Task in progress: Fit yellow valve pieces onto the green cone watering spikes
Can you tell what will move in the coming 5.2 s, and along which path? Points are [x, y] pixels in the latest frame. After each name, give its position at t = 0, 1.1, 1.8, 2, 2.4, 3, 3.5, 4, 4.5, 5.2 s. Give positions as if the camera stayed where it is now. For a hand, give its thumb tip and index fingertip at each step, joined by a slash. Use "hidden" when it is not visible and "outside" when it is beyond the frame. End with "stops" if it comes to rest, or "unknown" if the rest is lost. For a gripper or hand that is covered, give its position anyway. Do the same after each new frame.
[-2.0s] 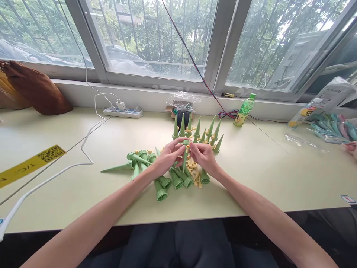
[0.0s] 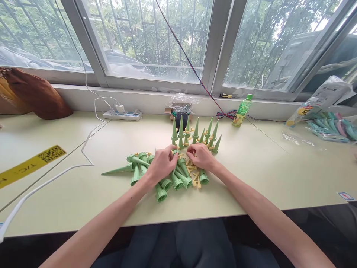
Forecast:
right hand: [187, 153]/[188, 156] [187, 149]/[183, 148] [183, 147]/[181, 148] [184, 149]/[180, 150] [188, 150]/[185, 152] [188, 150]/[190, 155] [188, 150]/[189, 156] [184, 154]/[186, 156] [183, 156]/[182, 152] [185, 153]/[184, 153]

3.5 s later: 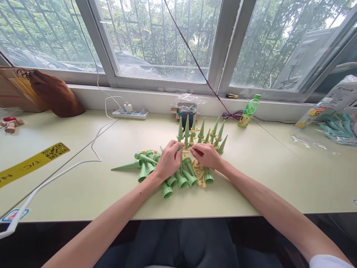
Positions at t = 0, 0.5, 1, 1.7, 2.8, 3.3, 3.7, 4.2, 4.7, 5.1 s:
left hand: [182, 150]/[187, 147] [184, 150]/[187, 148] [183, 149]/[187, 147] [186, 157]/[189, 147] [187, 155]/[188, 147] stops
right hand: [192, 150]/[193, 155] [188, 153]/[190, 155] [187, 155]/[186, 151] [189, 152]/[188, 152] [189, 152]/[192, 156] [188, 152]/[188, 151] stops

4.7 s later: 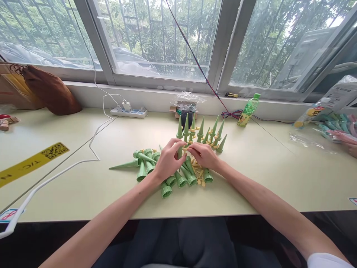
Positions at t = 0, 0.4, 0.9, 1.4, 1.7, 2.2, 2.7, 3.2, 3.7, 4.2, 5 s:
right hand: [189, 149]/[189, 153] [189, 150]/[188, 152] [189, 150]/[188, 153] [189, 150]/[188, 152] [189, 151]/[189, 154] [189, 151]/[189, 153] [188, 151]/[188, 151] [189, 151]/[189, 154] [189, 151]/[190, 156] [187, 151]/[189, 155] [192, 146]/[196, 153]

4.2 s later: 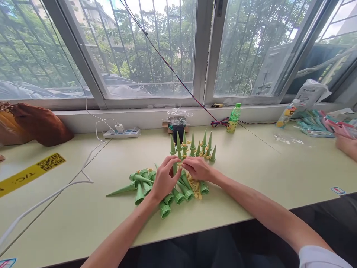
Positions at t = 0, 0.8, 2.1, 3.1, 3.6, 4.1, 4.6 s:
green cone watering spike: [175, 167] [176, 165] [188, 158] [192, 152] stops
small yellow valve piece: [180, 165] [184, 160] [194, 157] [197, 153] [196, 153] hidden hidden
left hand: [180, 168]/[182, 162] [179, 163]/[183, 159] [181, 163]/[183, 163] [182, 164]/[184, 165] [182, 165]/[184, 166] [165, 156]/[166, 159] [164, 161]/[167, 160]
right hand: [183, 165]/[185, 169] [187, 159]/[192, 166] [195, 156]/[199, 162] [197, 156]/[199, 161] [194, 156]/[201, 162] [192, 158]/[199, 165] [191, 161]/[195, 166]

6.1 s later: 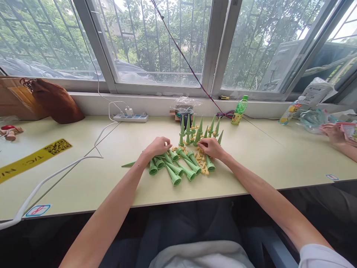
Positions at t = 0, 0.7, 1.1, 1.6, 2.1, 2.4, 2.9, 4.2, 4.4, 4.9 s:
green cone watering spike: [172, 153] [172, 152] [174, 151] [176, 147] [183, 148] [184, 147] [186, 146] [179, 139] stops
left hand: [172, 145]/[170, 150] [174, 143]/[172, 145] [174, 140]/[172, 139] [175, 134]/[173, 131] [183, 134]/[179, 134] [184, 134]/[180, 133] [190, 145]/[185, 146] [185, 137]/[177, 139] [185, 137]/[178, 139] [186, 136]/[180, 141]
right hand: [198, 144]/[202, 149] [198, 144]/[202, 150] [198, 143]/[202, 149] [197, 141]/[201, 148] [187, 158]/[189, 151] [188, 156]/[189, 153] [189, 151]/[190, 150] [190, 149]/[187, 155] stops

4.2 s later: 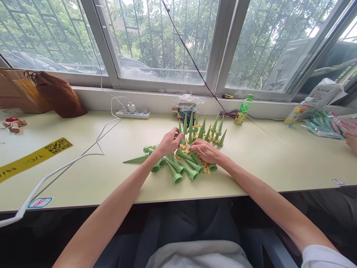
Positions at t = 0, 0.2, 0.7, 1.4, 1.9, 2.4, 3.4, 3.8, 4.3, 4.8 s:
small yellow valve piece: hidden hidden hidden [190, 148] [193, 142] [194, 139] [193, 129] [193, 130] [190, 134] [190, 135]
left hand: [188, 135]/[179, 137] [188, 135]/[180, 136] [189, 134]/[183, 139] [190, 136]/[183, 140] [189, 139]/[186, 141] [191, 143]/[191, 141] [189, 138]/[187, 138] [188, 135]/[185, 138] stops
right hand: [193, 147]/[189, 154] [193, 147]/[188, 153] [192, 147]/[187, 153] [190, 148]/[193, 155] [194, 144]/[192, 145] [196, 142]/[193, 141] [197, 128]/[195, 130] [195, 130]/[194, 132] [192, 134]/[190, 136] [192, 134]/[190, 137]

